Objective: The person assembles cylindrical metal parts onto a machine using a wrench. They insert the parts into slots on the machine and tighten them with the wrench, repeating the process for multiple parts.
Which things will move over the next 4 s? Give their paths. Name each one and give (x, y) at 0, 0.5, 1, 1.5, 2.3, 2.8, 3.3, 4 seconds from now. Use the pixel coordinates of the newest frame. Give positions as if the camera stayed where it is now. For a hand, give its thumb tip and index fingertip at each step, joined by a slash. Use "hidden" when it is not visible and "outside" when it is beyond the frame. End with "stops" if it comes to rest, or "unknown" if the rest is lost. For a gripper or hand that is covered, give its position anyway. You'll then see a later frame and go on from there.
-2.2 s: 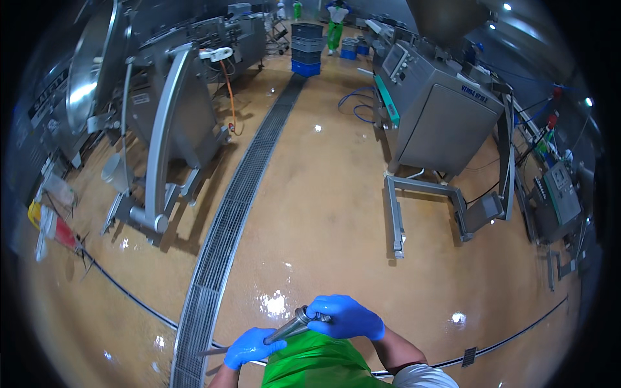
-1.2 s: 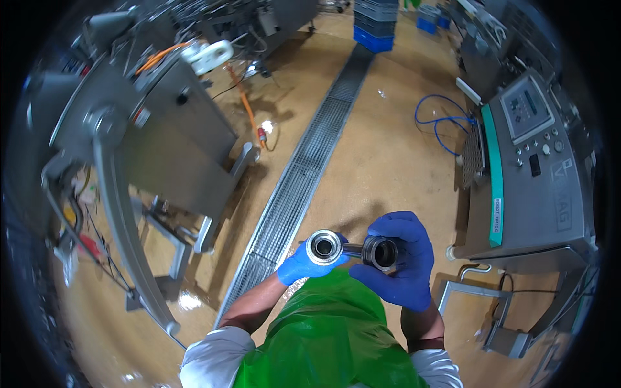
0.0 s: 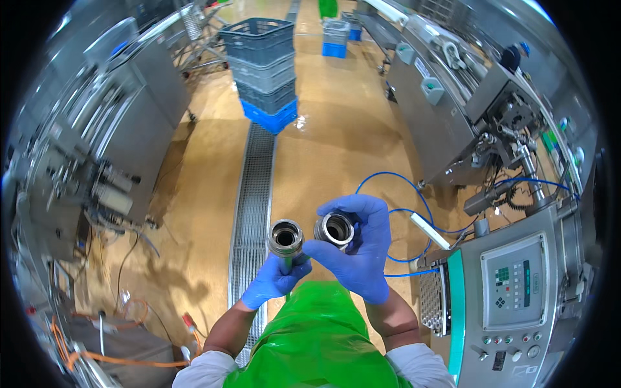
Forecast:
long steel tube with collar: (286, 260) (298, 136) (336, 80) (403, 67) (419, 56) (419, 59) (415, 71) (419, 58)
long steel tube with collar: (316, 245) (323, 114) (350, 68) (418, 60) (428, 49) (428, 49) (427, 58) (427, 49)
left hand: (307, 265)/(309, 259) (314, 138)/(314, 136) (343, 84)/(341, 86) (406, 68)/(409, 70) (421, 56)/(422, 64) (420, 62)/(425, 70) (424, 76)/(424, 84) (423, 58)/(427, 66)
right hand: (302, 251)/(339, 206) (335, 91)/(350, 89) (358, 54)/(367, 55) (434, 49)/(432, 53) (428, 38)/(439, 39) (425, 34)/(436, 34) stops

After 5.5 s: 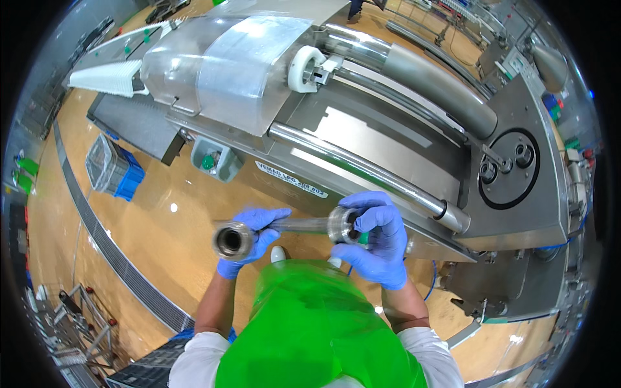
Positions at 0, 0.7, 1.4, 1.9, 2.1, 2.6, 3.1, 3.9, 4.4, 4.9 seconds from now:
long steel tube with collar: (236, 242) (261, 228) (258, 224) (278, 221) (299, 211) (436, 138) (403, 138) (388, 148) (383, 152) (395, 161)
long steel tube with collar: (301, 225) (302, 225) (291, 221) (319, 218) (345, 218) (382, 189) (392, 170) (386, 163) (393, 168) (393, 168)
left hand: (283, 233)/(288, 210) (294, 234)/(300, 215) (285, 228)/(292, 216) (302, 227)/(306, 212) (324, 215)/(327, 198) (451, 147)/(442, 131) (434, 159)/(422, 151) (411, 172)/(412, 166) (399, 173)/(403, 165) (518, 155)/(507, 150)
right hand: (331, 254)/(361, 226) (321, 251)/(361, 202) (333, 229)/(352, 220) (361, 224)/(374, 219) (401, 214)/(409, 213) (458, 188)/(450, 190) (456, 179)/(448, 183) (433, 193)/(436, 200) (437, 224)/(444, 216) (427, 221)/(431, 221)

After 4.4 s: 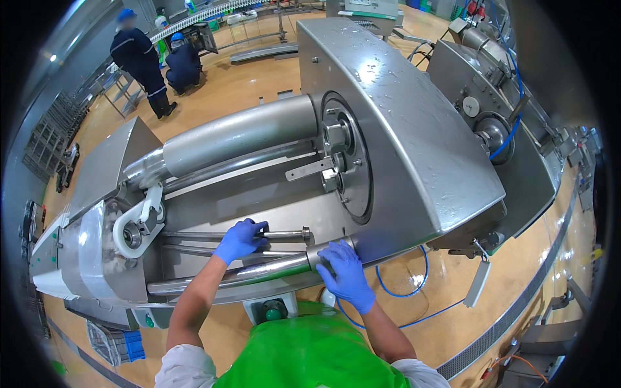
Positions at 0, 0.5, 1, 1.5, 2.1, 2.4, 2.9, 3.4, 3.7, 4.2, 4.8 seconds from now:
large double-ended wrench: hidden hidden hidden hidden hidden hidden hidden hidden (427, 268) (404, 321) (254, 219)
slimmer double-ended wrench: hidden hidden hidden hidden hidden hidden hidden (415, 234) (451, 252) (419, 299) (327, 251)
left hand: (264, 236)/(265, 223) (343, 125)/(331, 128) (341, 160)/(331, 125) (329, 97)/(334, 117) (260, 123)/(261, 109) (221, 160)/(219, 143) (209, 189)/(204, 169) (254, 144)/(254, 124) (295, 127)/(300, 107) (374, 323)/(393, 294) (261, 205)/(262, 204)
right hand: (320, 265)/(321, 252) (314, 263)/(316, 261) (311, 267)/(314, 264) (314, 259)/(317, 256) (320, 277)/(323, 272) (395, 244)/(401, 241) (393, 246)/(394, 247) (401, 241)/(403, 247) (443, 242)/(432, 254) (398, 322)/(381, 323) (336, 251)/(338, 251)

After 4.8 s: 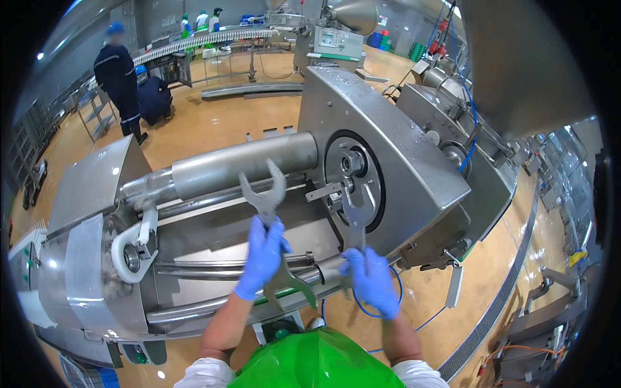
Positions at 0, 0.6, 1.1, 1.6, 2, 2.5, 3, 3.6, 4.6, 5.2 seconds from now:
large double-ended wrench: (272, 238) (248, 230) (257, 221) (250, 224) (250, 224) (250, 224) (250, 224) (247, 223) (284, 234) (412, 197)
slimmer double-ended wrench: (358, 244) (403, 210) (405, 164) (389, 184) (399, 183) (400, 179) (400, 184) (400, 198) stops
left hand: (281, 223)/(279, 223) (272, 223)/(264, 216) (280, 223)/(278, 213) (319, 161)/(311, 166) (346, 152)/(345, 154) (345, 154)/(335, 152) (339, 153)/(331, 149) (257, 227)/(256, 220) (296, 208)/(283, 219) (400, 179)/(410, 213)
right hand: (351, 254)/(349, 257) (397, 219)/(409, 215) (410, 182)/(412, 171) (392, 198)/(393, 192) (416, 199)/(418, 180) (409, 226)/(417, 226) (397, 234)/(409, 230) (461, 320)/(477, 266) (342, 337)/(353, 316) (540, 254)/(501, 289)

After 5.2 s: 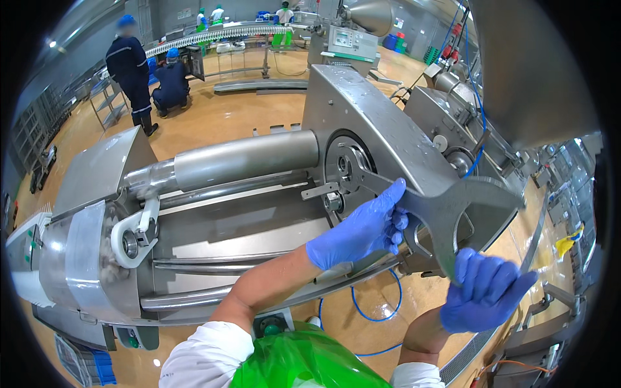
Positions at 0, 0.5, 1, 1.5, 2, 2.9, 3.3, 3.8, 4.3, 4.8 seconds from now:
large double-ended wrench: (406, 199) (386, 155) (412, 192) (424, 153) (414, 139) (423, 146) stops
slimmer double-ended wrench: (408, 236) (408, 236) (408, 236) (408, 236) (408, 236) (391, 189) (393, 189) (390, 187) (389, 199) (379, 186)
steel hex nut: (347, 164) (347, 164) (347, 164) (353, 161) (344, 163) (344, 160) (343, 162) (336, 163) (305, 221) (293, 223)
left hand: (397, 179)/(407, 215) (392, 147)/(399, 188) (343, 152)/(334, 161) (354, 170)/(347, 151) (349, 167)/(343, 147) (343, 158)/(337, 145) (346, 166)/(335, 148) (343, 163)/(338, 165) (312, 211)/(312, 194) (283, 207)/(272, 187)
right hand: (538, 272)/(492, 306) (539, 151)/(517, 202) (524, 293)/(493, 306) (509, 231)/(488, 246) (495, 234)/(488, 217) (405, 246)/(416, 241) (405, 247)/(416, 243) (405, 249)/(416, 245) (415, 245)/(426, 239) (412, 249)/(418, 238)

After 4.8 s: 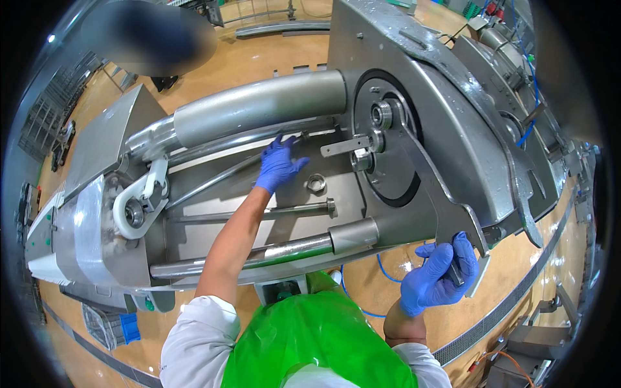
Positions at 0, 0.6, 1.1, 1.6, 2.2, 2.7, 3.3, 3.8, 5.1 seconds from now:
slimmer double-ended wrench: (432, 179) (416, 228) (392, 209) (396, 200) (402, 235) (357, 202) (352, 184) (360, 186) (360, 187)
left hand: (305, 162)/(292, 138) (348, 175)/(342, 158) (359, 156)/(361, 154) (354, 168)/(360, 153) (365, 167)/(364, 148) (359, 161)/(359, 145) (360, 155)/(360, 148) (351, 156)/(356, 153) (350, 160)/(354, 156)
right hand: (451, 246)/(461, 233) (451, 283)/(454, 274) (395, 252)/(399, 252) (408, 243)/(412, 242) (424, 279)/(417, 281) (355, 217)/(355, 206) (335, 203)/(342, 195) (336, 204)/(341, 202) (332, 203)/(336, 199)

